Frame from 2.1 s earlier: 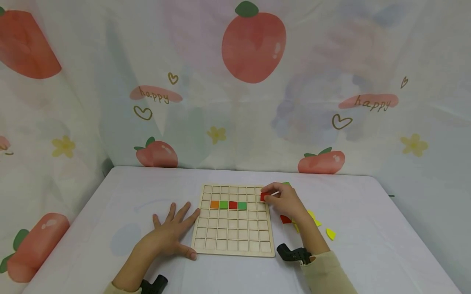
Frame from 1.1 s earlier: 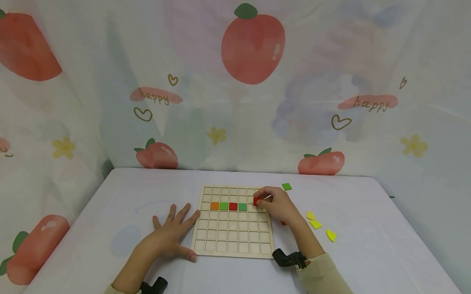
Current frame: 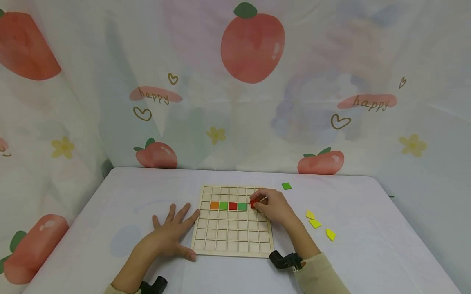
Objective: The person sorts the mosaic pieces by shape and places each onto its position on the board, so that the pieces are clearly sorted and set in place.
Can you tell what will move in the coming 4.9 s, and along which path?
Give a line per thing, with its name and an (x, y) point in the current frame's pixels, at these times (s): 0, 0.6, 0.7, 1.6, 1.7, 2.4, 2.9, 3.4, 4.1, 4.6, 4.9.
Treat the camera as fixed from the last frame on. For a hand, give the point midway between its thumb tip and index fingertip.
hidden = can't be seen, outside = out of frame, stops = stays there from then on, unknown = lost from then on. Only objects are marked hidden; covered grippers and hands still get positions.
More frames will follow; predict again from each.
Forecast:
right hand: (261, 201) (262, 202) (262, 202) (259, 204) (259, 204) (259, 205) (259, 203) (270, 195) (289, 188) (290, 191) (290, 191)

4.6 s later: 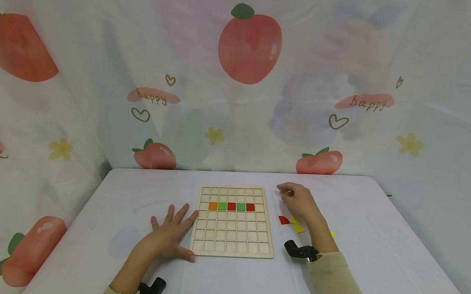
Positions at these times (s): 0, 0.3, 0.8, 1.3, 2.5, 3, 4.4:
green square tile: (284, 189) (284, 191) (281, 197) (281, 198) (280, 199) (279, 199) (275, 199)

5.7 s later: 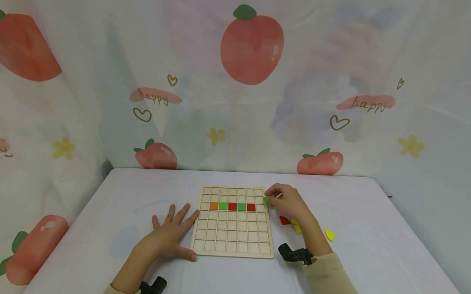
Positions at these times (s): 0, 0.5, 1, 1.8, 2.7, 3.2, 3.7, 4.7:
green square tile: (267, 201) (264, 203) (263, 204) (260, 207) stops
right hand: (275, 196) (272, 198) (272, 200) (270, 203) (268, 204) (275, 198) (283, 204) (289, 218)

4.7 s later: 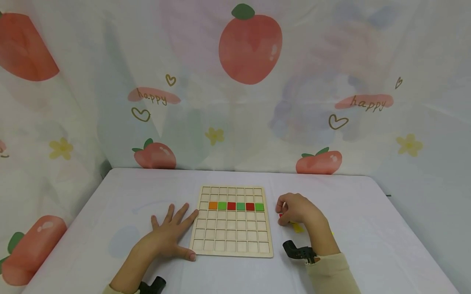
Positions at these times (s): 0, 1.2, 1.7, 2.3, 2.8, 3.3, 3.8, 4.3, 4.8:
red quarter-circle tile: (282, 217) (271, 204) (268, 204) (263, 204) (259, 204) (254, 202) (244, 201) (235, 201) (226, 203)
right hand: (288, 218) (277, 199) (275, 199) (270, 199) (266, 200) (261, 199) (252, 196) (244, 197) (234, 198)

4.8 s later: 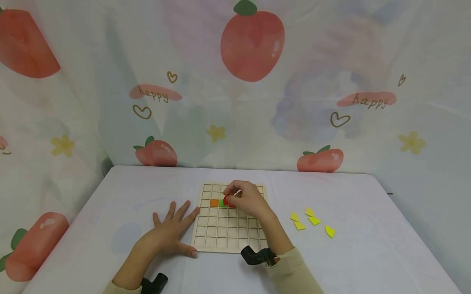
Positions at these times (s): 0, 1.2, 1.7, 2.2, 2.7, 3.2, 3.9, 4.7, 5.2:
red quarter-circle tile: (227, 201) (214, 210) stops
right hand: (235, 196) (223, 206) (222, 208) (222, 209) (221, 211) (229, 206) (265, 205) (289, 200) (295, 204)

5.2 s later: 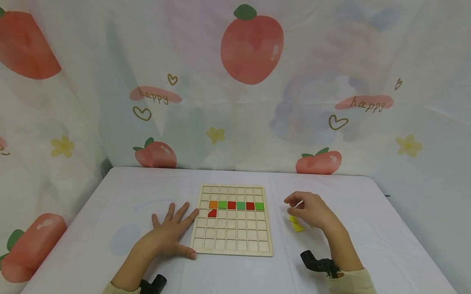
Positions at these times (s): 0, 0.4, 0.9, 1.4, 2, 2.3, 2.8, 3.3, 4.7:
yellow quarter-circle tile: (293, 219) (293, 219) (291, 216) (291, 218) (286, 219) (286, 218) (283, 214) (275, 210) (253, 202)
right hand: (294, 206) (296, 213) (297, 217) (295, 219) (294, 215) (290, 218) (290, 212) (282, 206) (261, 198)

